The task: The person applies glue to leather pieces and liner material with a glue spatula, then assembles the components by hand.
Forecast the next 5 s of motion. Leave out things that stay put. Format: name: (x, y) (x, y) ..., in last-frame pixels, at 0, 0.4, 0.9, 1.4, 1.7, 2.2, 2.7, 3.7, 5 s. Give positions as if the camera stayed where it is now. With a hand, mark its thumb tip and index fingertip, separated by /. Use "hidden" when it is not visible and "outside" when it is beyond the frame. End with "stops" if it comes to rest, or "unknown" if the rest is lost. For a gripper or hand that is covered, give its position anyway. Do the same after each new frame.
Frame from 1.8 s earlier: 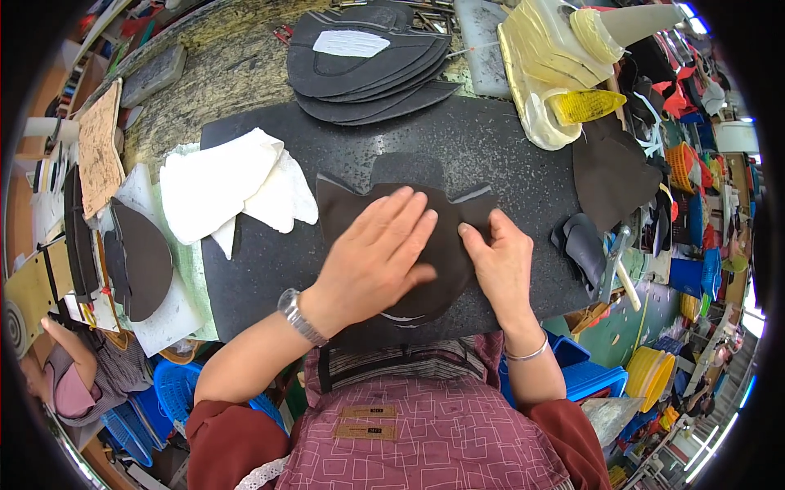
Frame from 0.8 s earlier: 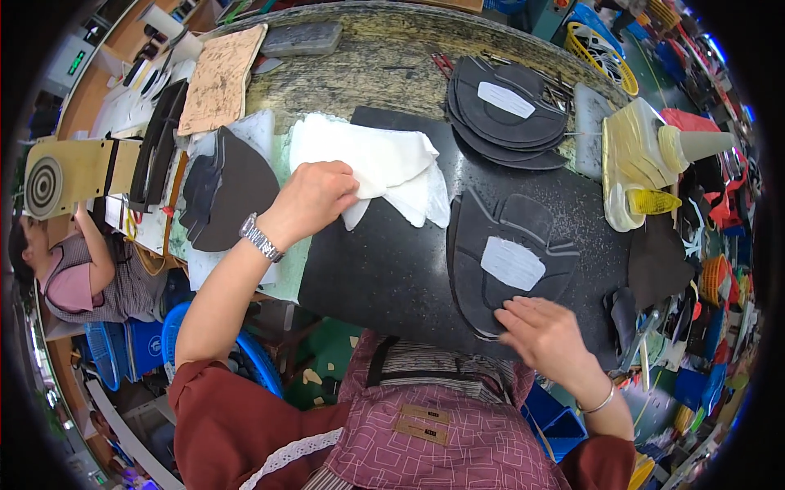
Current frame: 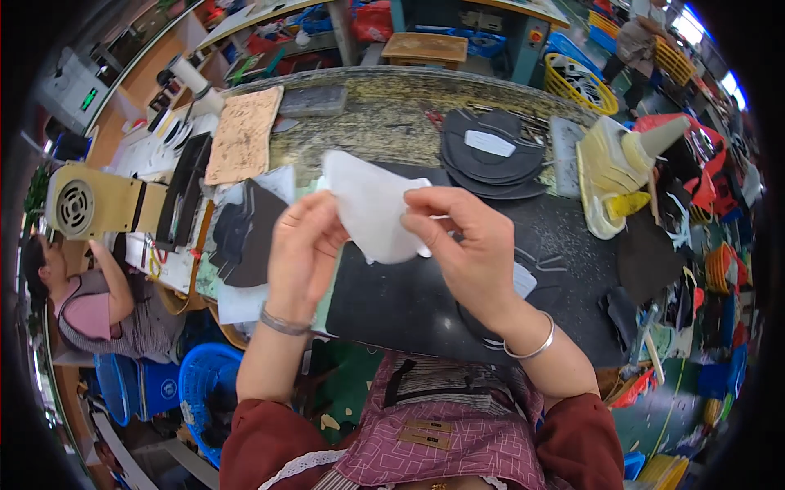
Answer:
white toe liner: (372, 211) (475, 244) (521, 277) (463, 264) (548, 304) (491, 308) (487, 310) (548, 334) (548, 334)
left hand: (321, 203)/(332, 192) (451, 253)/(454, 242) (499, 278)/(503, 261) (434, 222)/(434, 218) (534, 350)/(540, 328) (456, 279)/(441, 228) (467, 384)/(501, 327) (611, 291)/(622, 282) (629, 277)/(623, 274)
right hand: (405, 221)/(408, 201) (491, 237)/(476, 237) (528, 268)/(517, 271) (541, 408)/(543, 395) (559, 331)/(559, 306) (520, 304)/(524, 308) (553, 304)/(563, 308) (626, 283)/(629, 281) (651, 297)/(640, 305)

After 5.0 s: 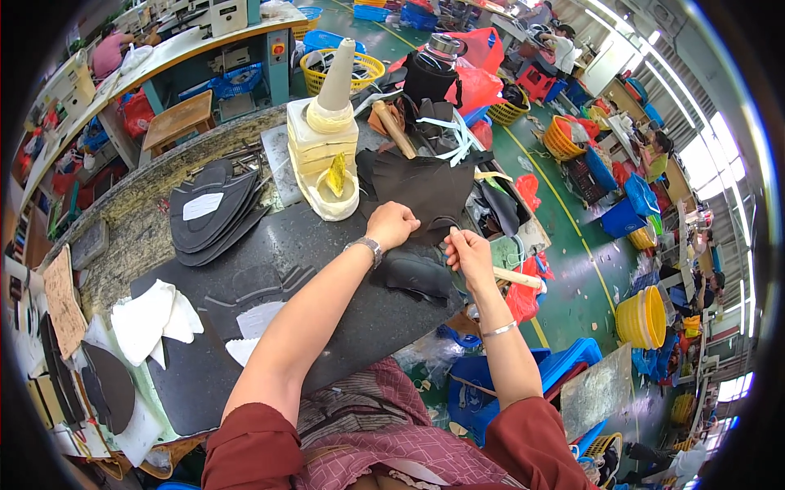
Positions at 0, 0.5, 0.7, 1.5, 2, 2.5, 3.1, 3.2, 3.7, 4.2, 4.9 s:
brown fabric lining: (423, 190) (429, 201) (429, 195) (348, 221) (303, 321) (371, 356) (323, 358) (315, 363) (297, 338) (313, 377) (281, 392)
clear backing film: hidden hidden hidden hidden hidden hidden hidden (304, 389) (409, 359) hidden hidden
left hand: (416, 224)/(410, 225) (404, 176)/(407, 190) (404, 181)/(397, 181) (280, 197)/(286, 198) (310, 368)/(307, 358) (343, 404)/(332, 373) (307, 376)/(309, 351) (298, 365)/(301, 348) (254, 290)/(254, 288) (356, 447)/(344, 417) (223, 381)/(223, 377)
right hand: (451, 228)/(444, 242) (445, 224)/(457, 227) (450, 203)/(456, 211) (423, 195)/(426, 208) (341, 343)/(340, 355) (353, 381)/(362, 384) (301, 379)/(308, 376) (306, 383)/(317, 381) (444, 365)/(456, 362) (366, 334)/(318, 341) (357, 360)/(354, 354)

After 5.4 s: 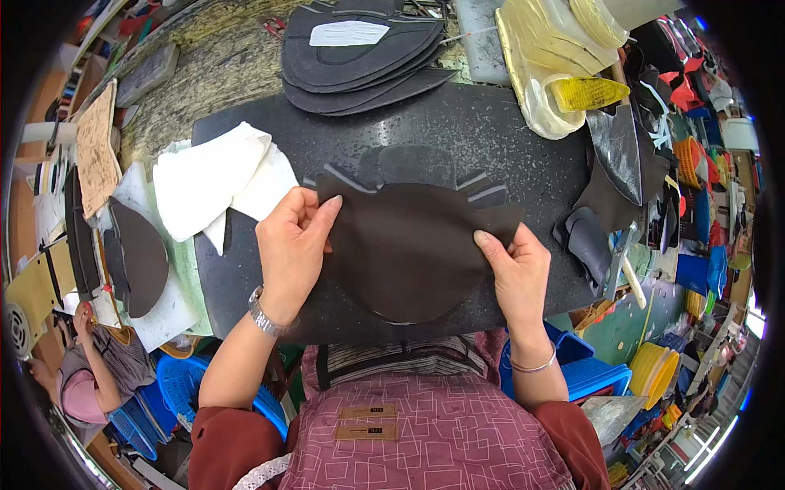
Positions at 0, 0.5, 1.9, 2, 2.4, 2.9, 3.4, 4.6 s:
dark leather shoe upper: (411, 171) (411, 171) (411, 171) (411, 171) (409, 235) (302, 65) stops
brown lined shoe upper: hidden hidden hidden hidden hidden (398, 232) (397, 283) (384, 299)
brown fabric lining: (411, 249) (404, 242) (402, 252) (402, 252) (411, 251) (298, 68) stops
yellow glue brush: (589, 93) (589, 93) (498, 156) (418, 150) (508, 146) (423, 132) (530, 123) (588, 84)
left hand: (334, 197)/(324, 213) (447, 299)/(458, 230) (416, 335)/(429, 283) (415, 336)/(429, 282) (408, 323)/(431, 278) (401, 329)/(425, 269) (404, 354)/(404, 340) (404, 381)/(394, 360)
right hand: (479, 232)/(480, 223) (472, 226)/(496, 219) (507, 131)/(499, 125) (402, 156)/(421, 130) (502, 125)/(508, 119) (404, 130)/(420, 117) (540, 106)/(542, 102) (585, 246)/(603, 232)

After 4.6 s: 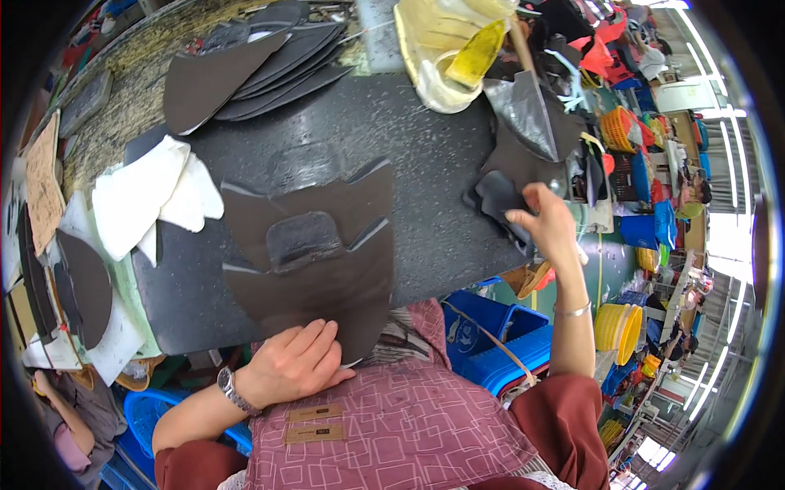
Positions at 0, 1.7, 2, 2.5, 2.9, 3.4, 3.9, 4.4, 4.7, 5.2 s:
dark leather shoe upper: (218, 80) (218, 80) (218, 80) (218, 80) (218, 80) (218, 80) (218, 80) (224, 69) (279, 136) (341, 263)
brown fabric lining: (215, 83) (215, 83) (215, 83) (215, 83) (215, 83) (215, 83) (215, 83) (220, 72) (278, 147) (342, 278)
small black leather tongue piece: (500, 196) (325, 245) (323, 247) (318, 242) (318, 242) (318, 242) (318, 242) (318, 242) (318, 242) hidden
small black leather tongue piece: hidden (461, 178) (459, 158) (306, 174) (304, 176) (309, 185) (306, 173) stops
small black leather tongue piece: hidden hidden hidden hidden hidden hidden hidden hidden (520, 224) (497, 242)
left hand: (346, 367)/(331, 346) (301, 276)/(327, 243) (298, 277)/(329, 239) (275, 186)/(253, 131) (274, 198)/(249, 147) (275, 207)/(255, 150) (273, 190)/(256, 144) (189, 123)/(205, 76) (261, 236)/(268, 221) (364, 292)/(361, 236)
right hand: (510, 214)/(527, 198) (454, 188)/(462, 175) (472, 168)/(478, 162) (343, 174)/(357, 138) (338, 177)/(355, 140) (345, 185)/(363, 137) (339, 168)/(359, 138) (440, 189)/(447, 177) (515, 229)/(531, 219) (527, 213)/(525, 211)

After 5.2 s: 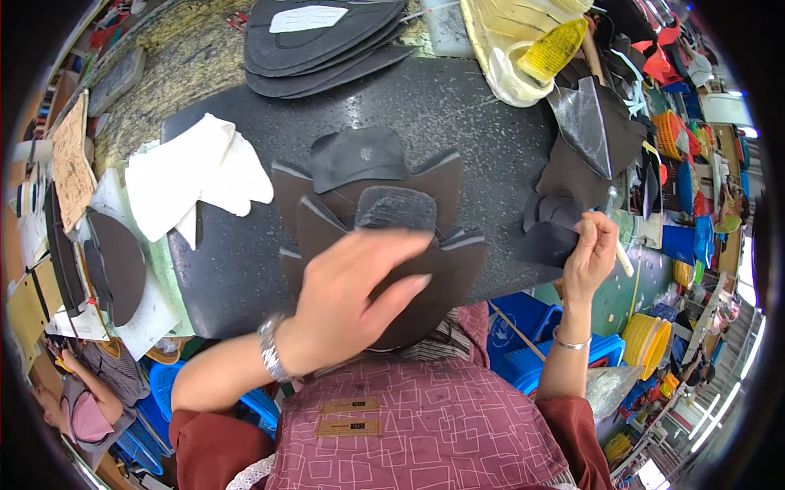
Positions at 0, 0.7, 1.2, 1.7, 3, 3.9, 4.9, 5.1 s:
dark leather shoe upper: (392, 263) (390, 282) (390, 282) (390, 282) (112, 236) (102, 286) stops
brown lined shoe upper: (456, 269) (456, 269) (456, 269) (456, 269) (119, 245) (123, 281) stops
brown lined shoe upper: (356, 191) (356, 191) (356, 191) (356, 191) (134, 238) (133, 267) stops
brown fabric lining: (392, 279) (390, 294) (390, 294) (390, 294) (116, 249) (103, 294) stops
small black leather tongue piece: (548, 245) (393, 246) (388, 225) (397, 223) (60, 205) (85, 262) stops
dark leather shoe upper: (308, 20) (308, 20) (308, 20) (308, 20) (308, 20) (352, 235) (368, 235) (368, 235)
white toe liner: hidden hidden hidden (185, 164) (185, 164) (206, 142) (182, 243) (289, 278)
clear backing film: hidden hidden hidden hidden hidden hidden (194, 265) (304, 304)
left hand: (417, 297)/(419, 240) (349, 239)/(310, 167) (350, 219)/(326, 156) (376, 268)/(419, 241) (101, 287)/(96, 268) (211, 148)/(210, 135) (181, 278)/(163, 271) (225, 270)/(247, 264)
right hand: (582, 218)/(580, 215) (434, 247)/(453, 215) (421, 224)/(442, 201) (439, 333)/(456, 323) (412, 172)/(405, 131) (367, 304)/(355, 276) (199, 261)/(205, 257) (324, 322)/(333, 316)

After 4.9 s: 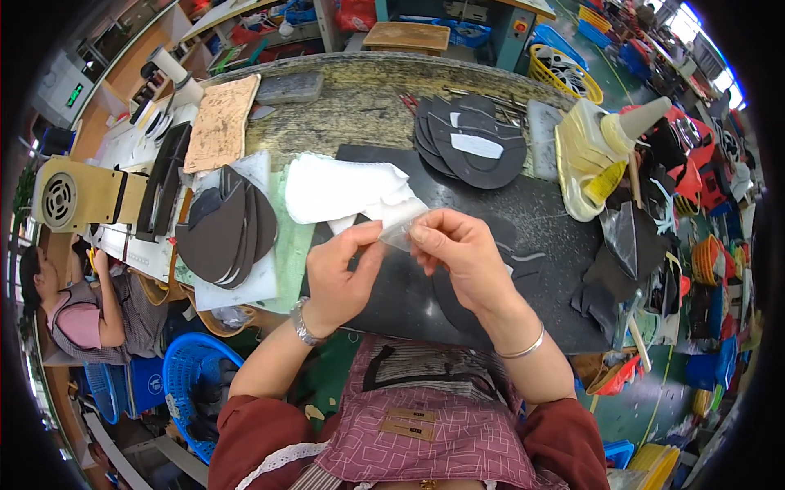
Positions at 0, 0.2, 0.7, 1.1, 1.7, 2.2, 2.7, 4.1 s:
white toe liner: (395, 220) (445, 271) (427, 265) (515, 312) (474, 303) (460, 295) (468, 294) (448, 291)
clear backing film: (399, 235) (447, 290) (533, 386) hidden hidden hidden hidden hidden
brown fabric lining: (623, 238) (623, 238) (623, 238) (623, 238) (623, 238) (623, 238) (623, 238) (503, 305)
left hand: (371, 243)/(378, 228) (407, 251)/(417, 256) (414, 262)/(406, 268) (479, 345)/(478, 294) (448, 275)/(443, 221) (470, 371)/(494, 316) (455, 371)/(497, 319) (489, 360)/(501, 348)
right hand: (414, 231)/(405, 235) (458, 303)/(461, 304) (539, 403)/(545, 382) (540, 322)/(533, 313) (505, 299)/(508, 297) (499, 303)/(510, 301) (555, 314)/(564, 319) (513, 348)/(508, 357)

